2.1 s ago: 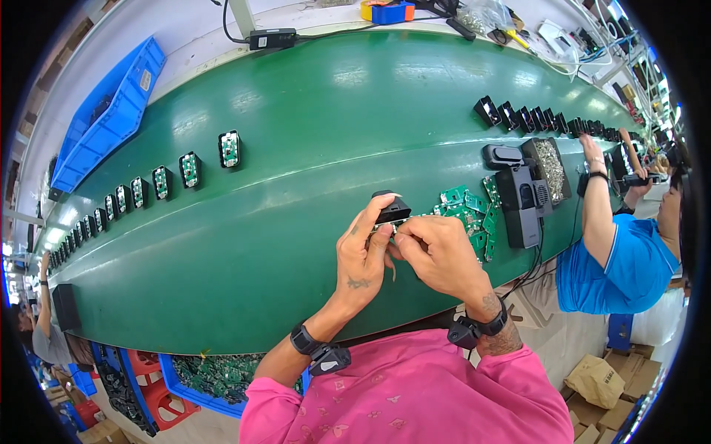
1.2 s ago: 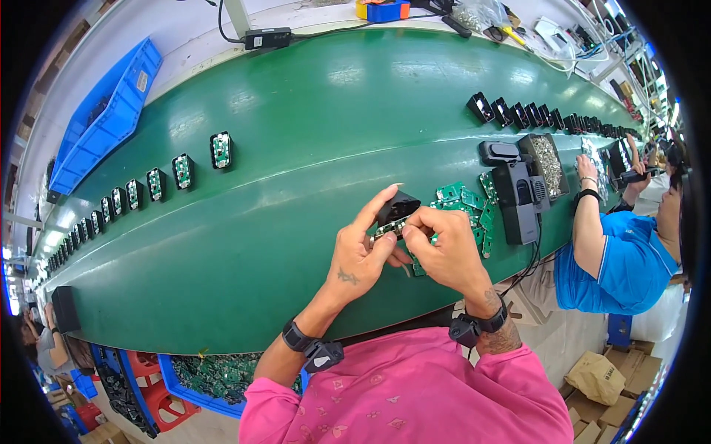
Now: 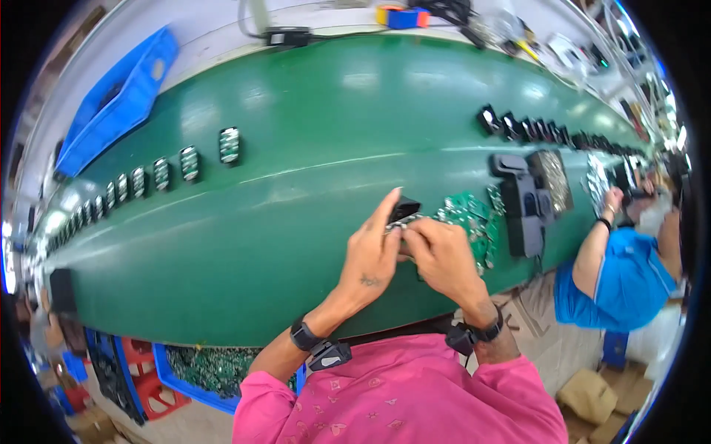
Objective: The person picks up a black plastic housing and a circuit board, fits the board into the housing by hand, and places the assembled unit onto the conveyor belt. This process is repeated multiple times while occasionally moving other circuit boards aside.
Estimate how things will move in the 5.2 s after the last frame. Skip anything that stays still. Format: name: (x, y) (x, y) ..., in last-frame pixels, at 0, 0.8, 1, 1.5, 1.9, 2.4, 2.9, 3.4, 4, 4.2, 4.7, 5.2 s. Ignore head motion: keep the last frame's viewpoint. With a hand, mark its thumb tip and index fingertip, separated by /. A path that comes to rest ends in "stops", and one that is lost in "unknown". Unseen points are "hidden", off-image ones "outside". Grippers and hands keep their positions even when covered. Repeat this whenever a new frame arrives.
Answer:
black plastic housing: (402, 211) (393, 241) (390, 240) (389, 239) (376, 201) (384, 235) (392, 221) (409, 203) (409, 202) (410, 203) (383, 192) (319, 134)
green circuit board: (402, 223) (428, 228) (415, 237) (397, 235) (376, 210) (394, 227) (394, 222) (409, 204) (409, 203) (410, 204) (383, 192) (319, 133)
left hand: (395, 230)/(393, 188) (419, 232)/(423, 192) (419, 226)/(421, 191) (405, 215)/(410, 181) (368, 208)/(370, 173) (400, 211)/(408, 177) (404, 199)/(412, 179) (394, 198)/(393, 177) (389, 197)/(390, 178) (390, 200)/(389, 181) (370, 185)/(366, 167) (324, 165)/(324, 166)
right hand: (412, 231)/(417, 236) (450, 207)/(447, 221) (443, 198)/(446, 221) (430, 220)/(433, 238) (392, 219)/(394, 229) (426, 203)/(432, 217) (428, 199)/(441, 214) (411, 205)/(411, 181) (406, 204)/(405, 170) (407, 204)/(404, 171) (385, 187)/(381, 162) (318, 129)/(324, 120)

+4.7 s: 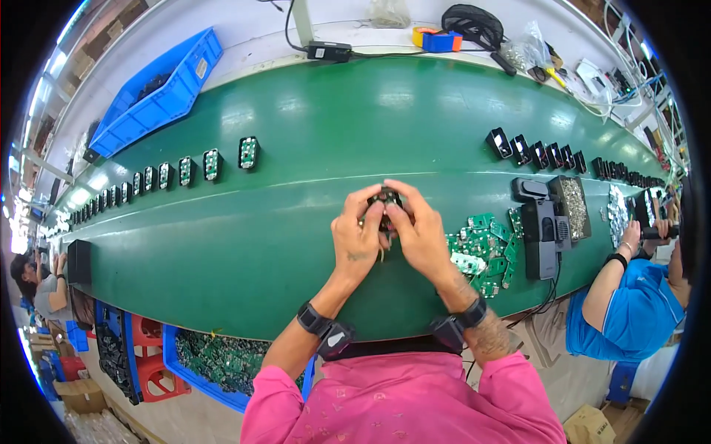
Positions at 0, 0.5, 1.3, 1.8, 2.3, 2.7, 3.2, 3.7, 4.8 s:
black plastic housing: (386, 208) (333, 151) stops
green circuit board: (386, 208) (332, 150) stops
black plastic housing: (499, 144) (499, 144) (492, 146) (437, 233) (415, 222) (421, 231) (431, 234) (439, 222) (437, 226)
green circuit board: hidden hidden (457, 285) (457, 285) (456, 287) (471, 264) (438, 255) (435, 246) (441, 240)
left hand: (380, 204)/(377, 186) (338, 182)/(338, 184) (350, 181)/(338, 171) (428, 250)/(437, 216) (421, 245)/(426, 230) (429, 247)/(435, 244) (430, 262)/(437, 242) (436, 257)/(429, 212) (424, 252)/(433, 209)
right hand: (394, 207)/(392, 183) (336, 148)/(342, 139) (480, 150)/(490, 140) (439, 245)/(442, 224) (457, 301)/(456, 275) (475, 272)/(473, 244) (446, 256)/(448, 234) (440, 254)/(447, 231) (444, 253)/(446, 250)

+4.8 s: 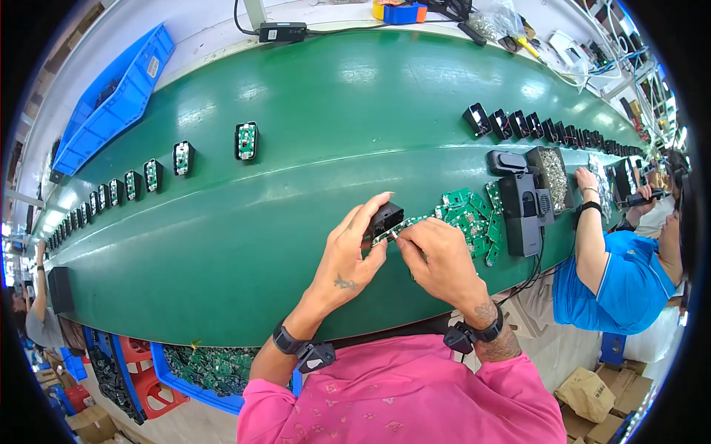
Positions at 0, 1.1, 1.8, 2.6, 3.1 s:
black plastic housing: (383, 220) (386, 218) (386, 210) (397, 215) (397, 219)
green circuit board: (400, 228) (402, 249) (401, 236) (400, 230) (397, 221)
left hand: (381, 243)/(387, 194) (377, 216)/(384, 195) (388, 229)/(383, 191) (383, 230)/(385, 188) (390, 220)/(393, 195)
right hand: (404, 242)/(406, 239) (423, 259)/(415, 242) (415, 233)/(414, 232) (411, 230)/(416, 240) (408, 224)/(417, 227)

